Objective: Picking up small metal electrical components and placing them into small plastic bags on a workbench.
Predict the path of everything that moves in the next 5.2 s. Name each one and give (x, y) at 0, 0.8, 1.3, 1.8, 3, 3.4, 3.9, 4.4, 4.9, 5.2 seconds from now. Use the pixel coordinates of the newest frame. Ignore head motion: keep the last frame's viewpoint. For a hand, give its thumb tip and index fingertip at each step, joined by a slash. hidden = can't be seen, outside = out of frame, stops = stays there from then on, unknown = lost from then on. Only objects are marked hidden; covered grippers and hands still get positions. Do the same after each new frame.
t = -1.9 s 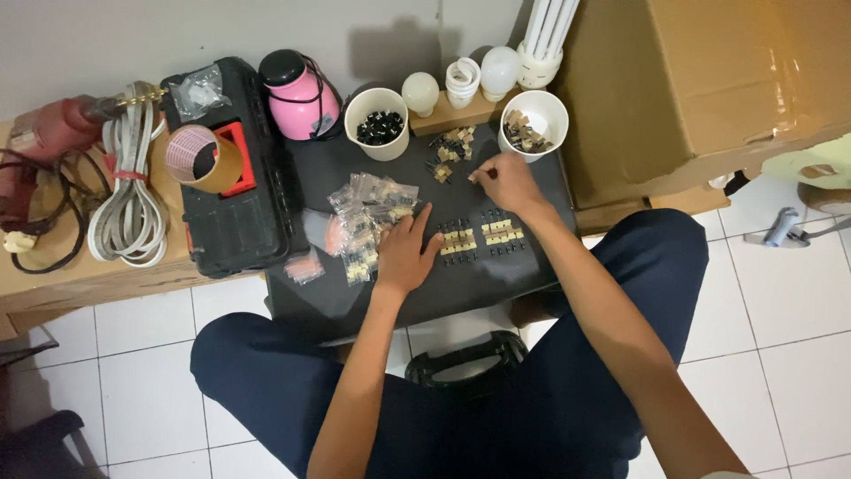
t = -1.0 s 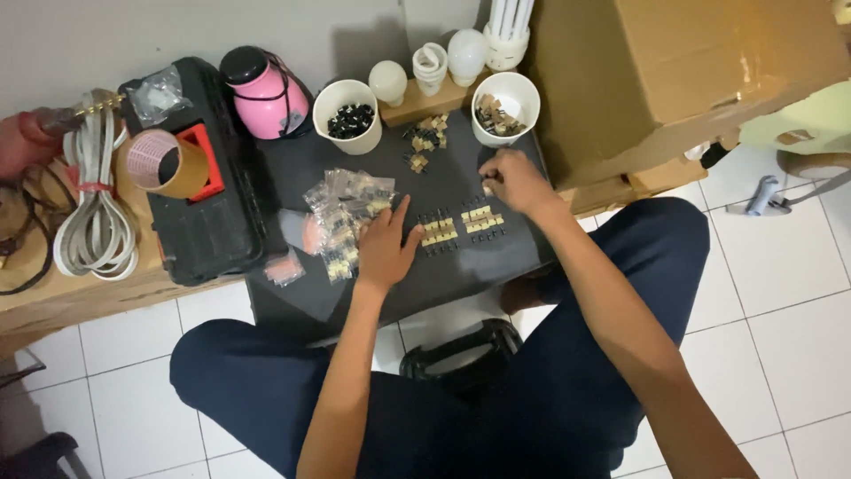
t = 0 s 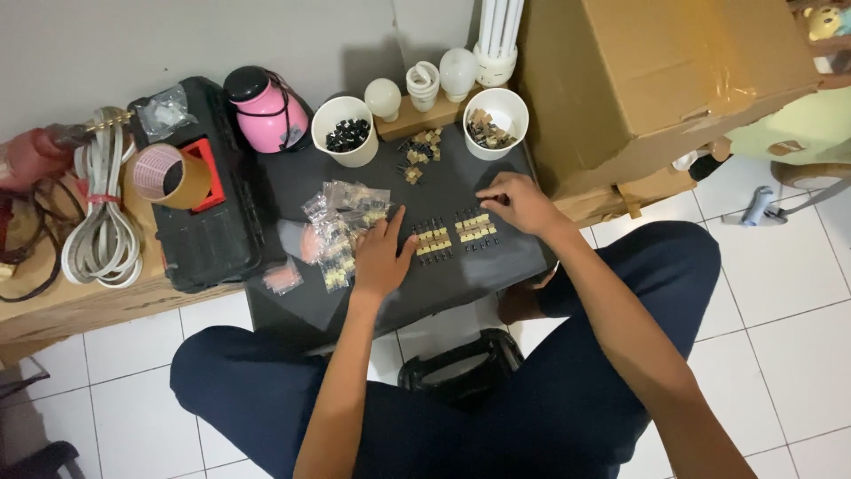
small brass electrical component: hidden (411, 178) (439, 192) (450, 196) (496, 207) stops
right hand: (483, 201)/(473, 194) (421, 181)/(415, 173) (456, 186)/(447, 176) (451, 182)/(443, 185) (496, 197)/(490, 195) stops

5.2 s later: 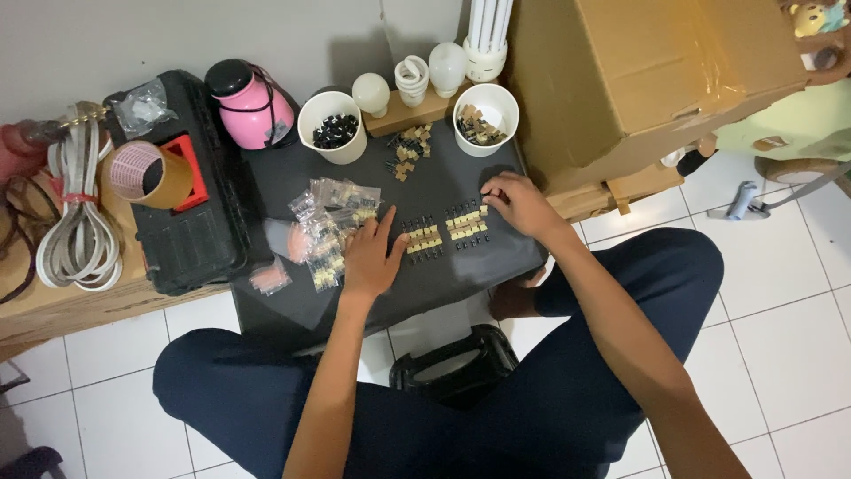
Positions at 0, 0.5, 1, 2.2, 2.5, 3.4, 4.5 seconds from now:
small clear plastic bag: hidden hidden hidden (338, 209) (343, 205) (352, 204) (357, 202)
left hand: (403, 234)/(392, 208) (405, 234)/(392, 209) (384, 224)/(382, 208) (330, 210)/(329, 210) (332, 212)/(328, 201) (353, 215)/(343, 195) (374, 223)/(356, 201)
right hand: (486, 198)/(482, 194) (481, 182)/(472, 183) (429, 166)/(422, 167) (345, 201)/(345, 202) (355, 204)/(356, 192) (359, 209)/(377, 192) (366, 192)/(362, 197)

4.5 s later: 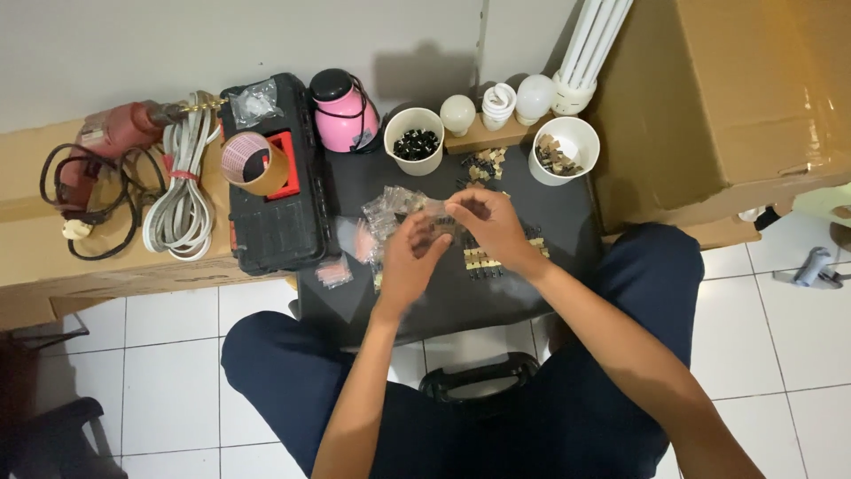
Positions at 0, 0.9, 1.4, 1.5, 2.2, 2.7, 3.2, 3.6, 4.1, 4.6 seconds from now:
small clear plastic bag: (437, 213) (420, 218) (420, 219) (420, 219) (410, 219) (411, 214) (376, 216) hidden hidden hidden
left hand: (452, 235)/(435, 212) (419, 228)/(414, 214) (420, 228)/(417, 225) (420, 228)/(418, 225) (411, 230)/(410, 227) (393, 231)/(380, 218) (381, 226)/(365, 211) (376, 247)/(356, 238) (370, 246)/(349, 247) (365, 240)/(347, 237)
right hand: (448, 205)/(444, 209) (428, 216)/(425, 213) (426, 216)/(419, 208) (425, 221)/(419, 212) (420, 216)/(415, 221) (412, 207)/(411, 200) (378, 205)/(375, 195) (362, 230)/(354, 225) (360, 227)/(361, 228) (352, 219)/(356, 216)

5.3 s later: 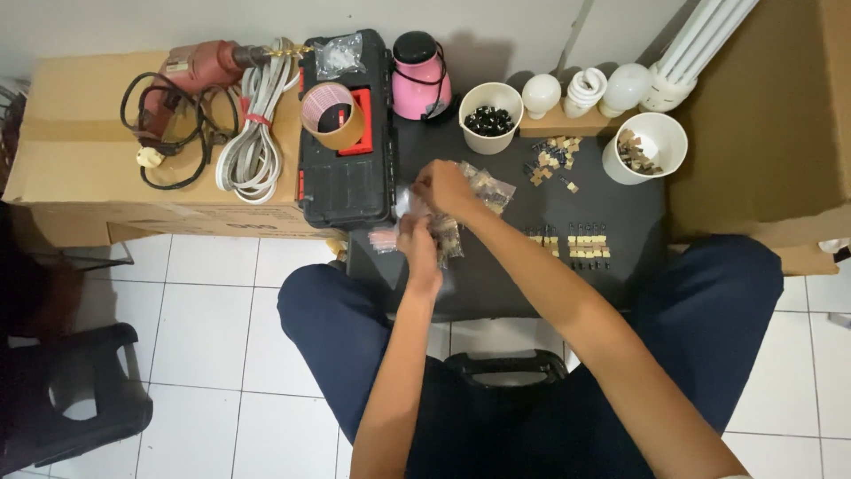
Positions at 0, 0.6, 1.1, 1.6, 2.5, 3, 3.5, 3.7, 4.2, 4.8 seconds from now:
small clear zip bag: (411, 204) (416, 202) (490, 198) (510, 210) (516, 218) (521, 211) (531, 207) (524, 207) (515, 211) (511, 215)
left hand: (428, 218)/(423, 213) (432, 218)/(406, 204) (488, 207)/(488, 201) (508, 219)/(503, 217) (533, 240)/(506, 229) (526, 233)/(511, 217) (517, 220)/(512, 206) (544, 226)/(514, 184) (545, 223)/(523, 192) (535, 215)/(526, 194)
right hand: (416, 187)/(416, 192) (426, 171)/(425, 174) (505, 184)/(499, 190) (519, 222)/(517, 193) (524, 219)/(526, 182) (540, 200)/(538, 197) (553, 197)/(556, 206) (547, 198)/(542, 207) (534, 208)/(532, 208) (533, 209)/(522, 210)

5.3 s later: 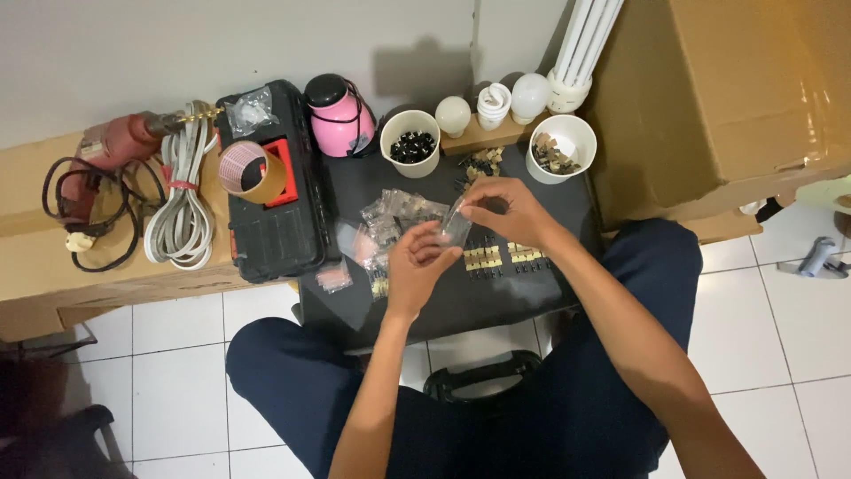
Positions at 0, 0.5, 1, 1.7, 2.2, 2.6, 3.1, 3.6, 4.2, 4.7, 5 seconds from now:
small clear zip bag: (453, 228) (453, 258) (452, 257) (421, 245) (418, 245) (418, 242) (420, 240) (442, 240) stops
small brass component with spring: hidden hidden hidden hidden hidden (462, 245) (470, 223) (452, 218) (447, 228) hidden hidden
left hand: (460, 250)/(438, 224) (434, 222)/(463, 252) (440, 229)/(451, 243) (398, 220)/(428, 205) (394, 222)/(427, 206) (398, 223)/(427, 207) (404, 224)/(428, 211) (432, 232)/(451, 222) (438, 231)/(459, 225) (434, 227)/(455, 216) (435, 230)/(454, 216)
right hand: (463, 205)/(458, 212) (449, 242)/(449, 246) (448, 244)/(442, 243) (468, 240)/(469, 232) (467, 253)/(467, 239) (459, 255)/(462, 246) (470, 223)/(468, 216) (460, 213)/(454, 206) (463, 226)/(452, 221) (453, 250)/(446, 247) (440, 256)/(448, 250)

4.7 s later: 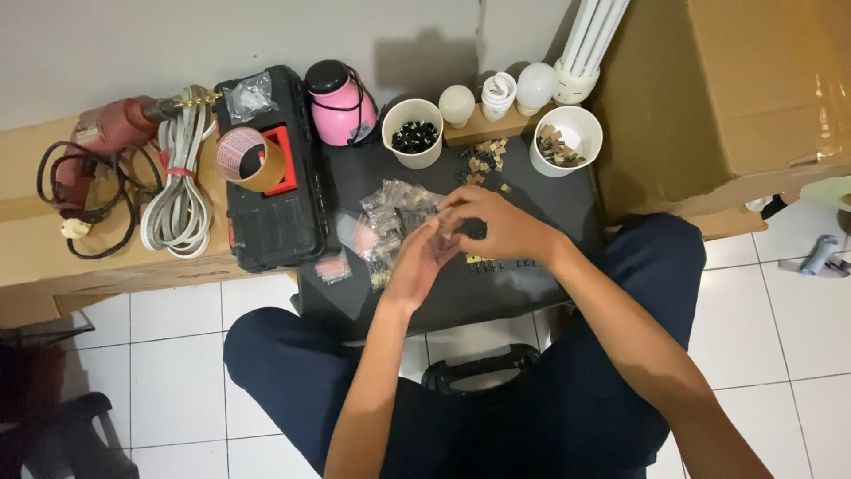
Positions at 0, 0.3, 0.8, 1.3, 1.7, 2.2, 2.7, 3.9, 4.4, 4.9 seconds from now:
small brass component with spring: hidden hidden hidden hidden hidden (456, 237) hidden hidden (440, 241) (435, 239)
left hand: (437, 218)/(458, 207) (437, 222)/(456, 208) (443, 221)/(463, 211) (440, 224)/(459, 211) (457, 243)/(458, 207) (464, 242)/(466, 211) (446, 228)/(460, 214) (443, 221)/(474, 219) (425, 218)/(447, 207) (419, 216)/(438, 203)
right hand: (456, 242)/(449, 239) (442, 248)/(450, 242) (434, 241)/(466, 254) (444, 245)/(450, 241) (453, 238)/(451, 237) (452, 220)/(462, 233) (452, 226)/(458, 238) (453, 240)/(457, 236) (467, 207)/(465, 206) (477, 246)/(478, 227)

